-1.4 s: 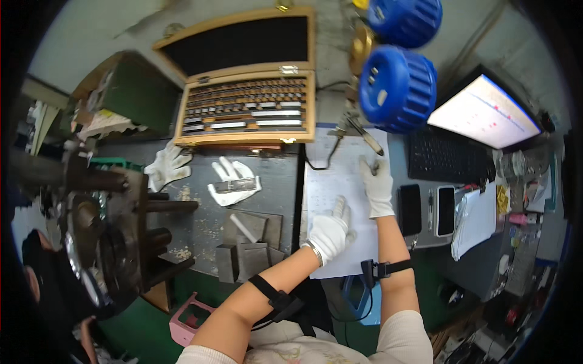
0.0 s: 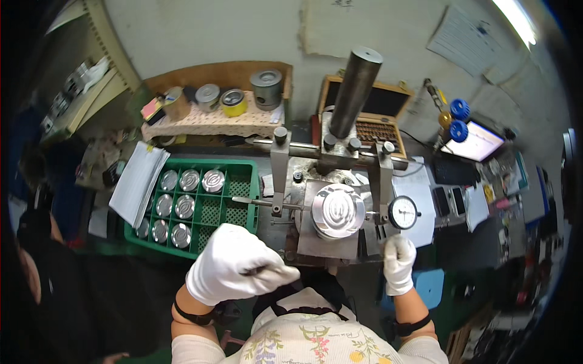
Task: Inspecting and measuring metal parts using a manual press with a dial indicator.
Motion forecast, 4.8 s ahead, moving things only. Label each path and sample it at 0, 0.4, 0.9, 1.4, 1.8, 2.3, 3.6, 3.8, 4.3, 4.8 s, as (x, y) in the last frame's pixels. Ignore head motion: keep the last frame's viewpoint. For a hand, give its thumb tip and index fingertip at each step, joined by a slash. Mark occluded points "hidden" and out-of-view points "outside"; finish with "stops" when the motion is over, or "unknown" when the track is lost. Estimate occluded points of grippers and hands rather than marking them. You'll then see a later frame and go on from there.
shiny round metal piston: (338, 211) (335, 212) (327, 219) (321, 225) (320, 226) (322, 223) (323, 221) (322, 221) (318, 223) (311, 228)
left hand: (285, 269)/(279, 271) (316, 238)/(316, 188) (332, 248)/(328, 181) (327, 257)/(325, 188) (327, 259)/(324, 190) (328, 255)/(325, 186) (330, 247)/(328, 184) (328, 250)/(326, 184) (322, 258)/(319, 184) (313, 262)/(313, 188)
right hand: (387, 241)/(386, 249) (330, 251)/(344, 231) (320, 250)/(332, 230) (320, 254)/(325, 230) (319, 256)/(324, 230) (320, 252)/(326, 226) (321, 251)/(327, 225) (318, 250)/(328, 226) (316, 254)/(322, 231) (308, 263)/(311, 241)

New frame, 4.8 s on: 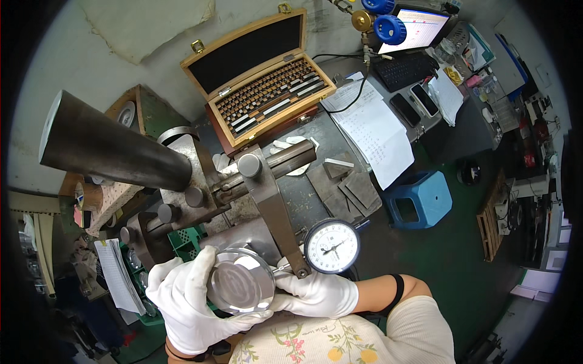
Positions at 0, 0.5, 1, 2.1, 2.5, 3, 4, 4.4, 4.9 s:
left hand: (266, 310)/(207, 253) (268, 311)/(209, 254) (265, 307)/(210, 252) (268, 308)/(208, 249) (269, 307)/(208, 250) (268, 308)/(207, 250) (268, 306)/(210, 245) (273, 308)/(200, 240) (326, 340)/(310, 331)
right hand: (264, 309)/(256, 282) (267, 303)/(257, 282) (265, 304)/(258, 281) (264, 306)/(259, 282) (262, 305)/(257, 278) (263, 304)/(260, 281) (265, 295)/(261, 264) (304, 277)/(304, 258) (377, 142)/(382, 150)

